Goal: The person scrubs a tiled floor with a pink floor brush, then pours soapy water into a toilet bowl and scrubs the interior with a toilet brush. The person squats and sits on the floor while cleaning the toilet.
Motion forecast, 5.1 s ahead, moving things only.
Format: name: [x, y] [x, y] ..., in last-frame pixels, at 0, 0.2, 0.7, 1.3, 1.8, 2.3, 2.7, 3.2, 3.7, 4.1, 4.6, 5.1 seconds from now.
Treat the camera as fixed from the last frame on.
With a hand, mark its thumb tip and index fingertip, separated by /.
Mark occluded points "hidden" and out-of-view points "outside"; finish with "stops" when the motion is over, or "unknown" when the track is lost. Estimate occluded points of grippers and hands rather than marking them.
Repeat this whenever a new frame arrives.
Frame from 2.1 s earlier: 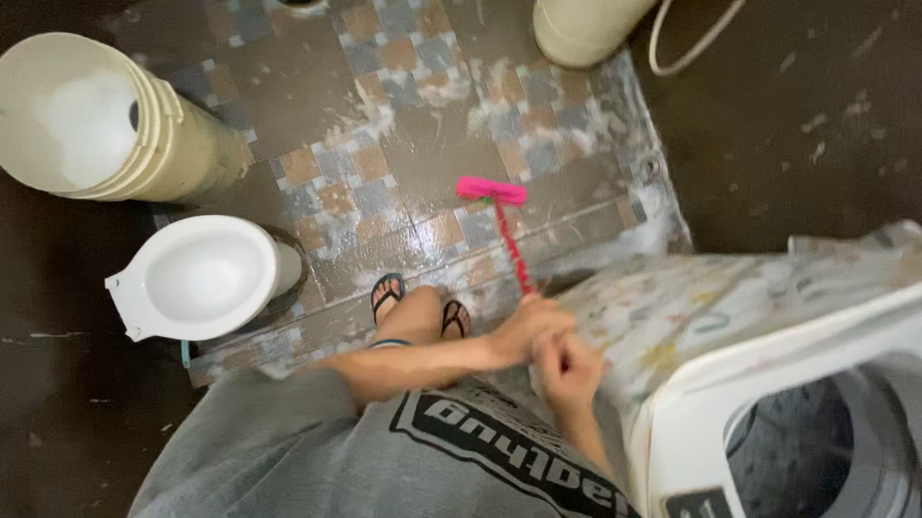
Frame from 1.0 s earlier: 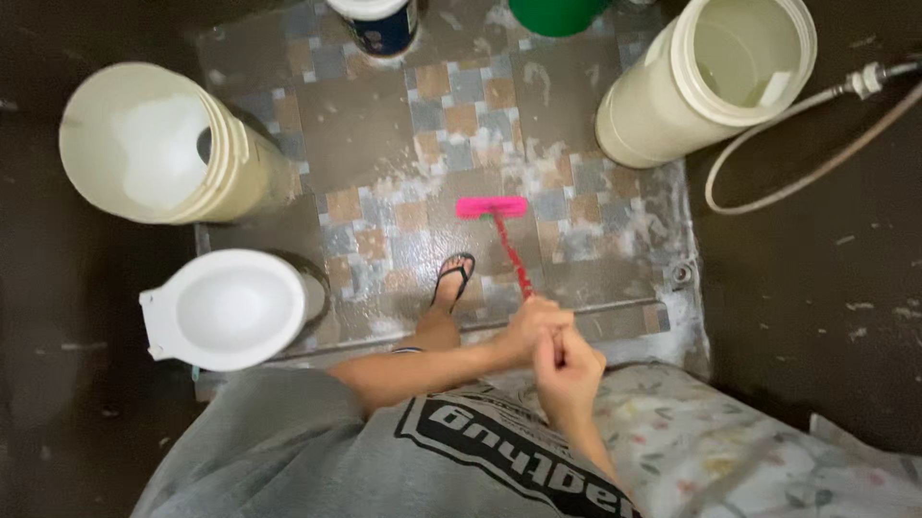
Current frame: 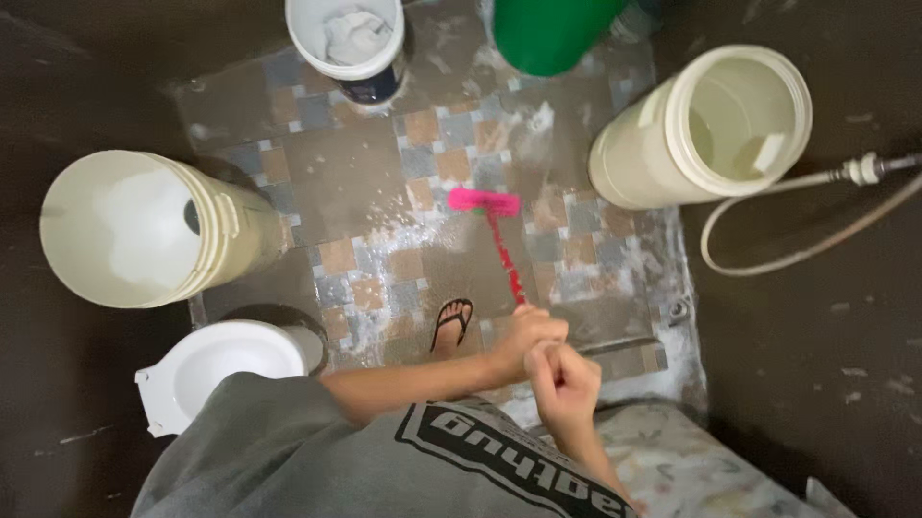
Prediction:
pink floor brush with red handle: [504, 255] [498, 179] [440, 160] [476, 131] [519, 6] [550, 16] outside [641, 50] [664, 43] [745, 4] [682, 39] [694, 47]
left hand: [562, 335]/[549, 335] [563, 269]/[553, 267] [518, 247]/[507, 243] [539, 215]/[525, 214] [573, 80]/[561, 81] [603, 85]/[605, 96] [603, 87]/[587, 81] [702, 156]/[689, 152] [689, 96]/[676, 94] [781, 47]/[769, 44] [720, 76]/[716, 69] [724, 93]/[717, 85]
right hand: [538, 341]/[552, 364] [543, 261]/[555, 280] [490, 245]/[501, 260] [507, 205]/[519, 220] [556, 57]/[558, 52] [622, 81]/[633, 98] [595, 56]/[609, 73] [709, 121]/[721, 148] [741, 84]/[748, 102] outside outside/[918, 18] [906, 22]/[905, 54]

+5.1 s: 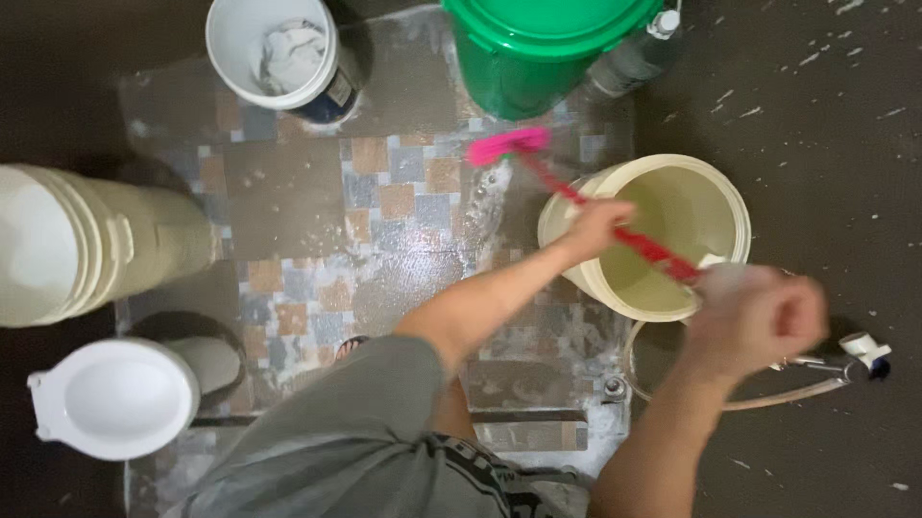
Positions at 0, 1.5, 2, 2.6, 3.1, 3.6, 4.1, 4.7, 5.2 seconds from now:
pink floor brush with red handle: [568, 193] [331, 244] [225, 288] [173, 260] [220, 249] [257, 243] [301, 181] [324, 174] [330, 287]
left hand: [623, 232]/[616, 222] [403, 274]/[390, 268] [310, 294]/[297, 294] [267, 277]/[253, 276] [313, 267]/[302, 268] [340, 279]/[327, 271] [382, 225]/[364, 215] [373, 214]/[374, 235] [393, 353]/[383, 347]
right hand: [757, 271]/[747, 312] [354, 371]/[354, 398] [232, 408]/[235, 427] [189, 366]/[197, 378] [233, 353]/[241, 381] [254, 383]/[259, 407] [303, 288]/[308, 311] [320, 285]/[322, 298] [304, 424]/[306, 450]

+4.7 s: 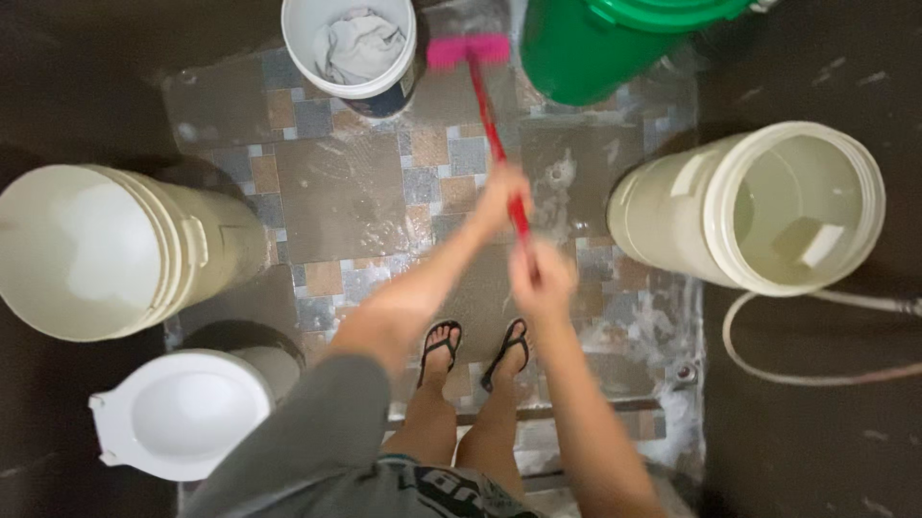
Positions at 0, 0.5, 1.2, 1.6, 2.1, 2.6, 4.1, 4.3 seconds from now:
pink floor brush with red handle: [494, 141] [527, 259] [540, 418] [520, 338] [496, 317] [515, 376] [542, 338] [565, 343]
left hand: [520, 187]/[520, 209] [562, 331]/[552, 325] [555, 479]/[548, 469] [556, 394]/[546, 393] [555, 310]/[551, 320] [592, 426]/[568, 412] [617, 357]/[596, 355] [647, 338]/[631, 337]
right hand: [520, 256]/[525, 270] [557, 403]/[563, 431] outside [551, 483]/[561, 502] [613, 392]/[627, 420] [611, 496]/outside [656, 436]/[684, 461] [734, 400]/[759, 430]

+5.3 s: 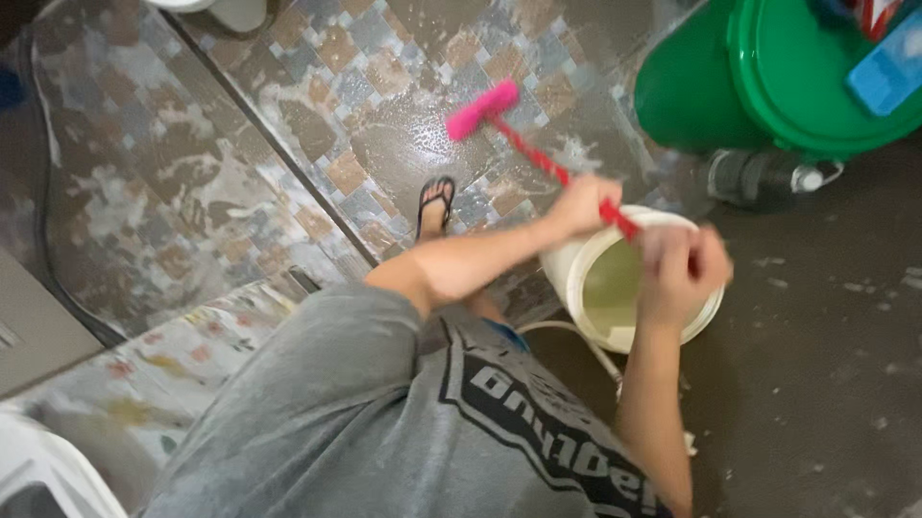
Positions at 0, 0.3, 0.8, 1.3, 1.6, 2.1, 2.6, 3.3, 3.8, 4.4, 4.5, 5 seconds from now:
pink floor brush with red handle: [550, 167] [534, 170] [514, 141] [510, 160] [495, 135] [436, 118] [349, 192] [278, 218] [183, 138] [153, 119] [178, 150] [185, 132]
left hand: [616, 213]/[606, 208] [596, 220]/[585, 216] [583, 206]/[569, 199] [572, 221]/[563, 217] [558, 199]/[545, 193] [508, 171]/[495, 165] [437, 214]/[424, 213] [368, 252]/[355, 245] [290, 175]/[279, 176] [265, 162]/[251, 161] [278, 183]/[268, 188] [291, 158]/[284, 166]
right hand: [679, 228]/[680, 260] [653, 242]/[653, 271] [620, 227]/[621, 256] [607, 249]/[611, 279] [572, 221]/[585, 250] [504, 188]/[521, 211] [414, 256]/[432, 267] [317, 293]/[336, 301] [206, 208]/[218, 217] [160, 183]/[181, 192] [174, 215]/[191, 227] [175, 180]/[187, 187]

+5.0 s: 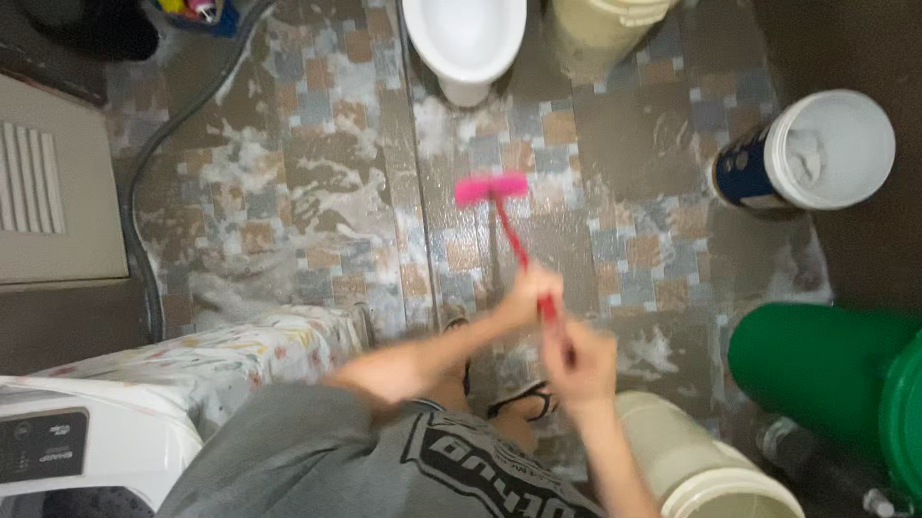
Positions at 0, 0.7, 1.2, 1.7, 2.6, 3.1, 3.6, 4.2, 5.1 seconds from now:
pink floor brush with red handle: [517, 248] [587, 274] [701, 167] [790, 147] [819, 119] [843, 105] [803, 139] [758, 133] [819, 138]
left hand: [557, 297]/[546, 299] [606, 335]/[596, 329] [708, 249]/[697, 243] [778, 234]/[769, 222] [803, 210]/[791, 201] [837, 192]/[831, 176] [820, 215]/[813, 200] [774, 207]/[765, 194] [799, 229]/[793, 218]
right hand: [547, 319]/[550, 329] [610, 357]/[613, 379] [747, 256]/[751, 269] [869, 221]/[877, 241] [877, 204]/[876, 216] outside outside [920, 175]/outside outside

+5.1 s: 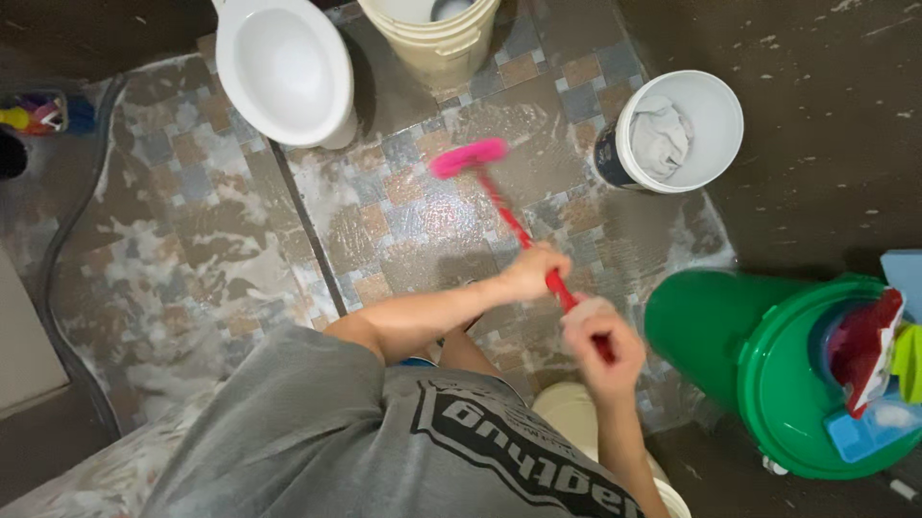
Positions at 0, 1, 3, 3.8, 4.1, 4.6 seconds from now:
pink floor brush with red handle: [517, 230] [513, 85] [547, 175] [547, 449] outside outside
left hand: [562, 287]/[554, 279] [525, 190]/[518, 176] [528, 243]/[518, 243] [535, 488]/[552, 490] [557, 474]/[573, 476] [577, 362]/[585, 355]
right hand: [571, 326]/[580, 331] [498, 174]/[509, 185] [499, 264]/[491, 274] outside outside outside

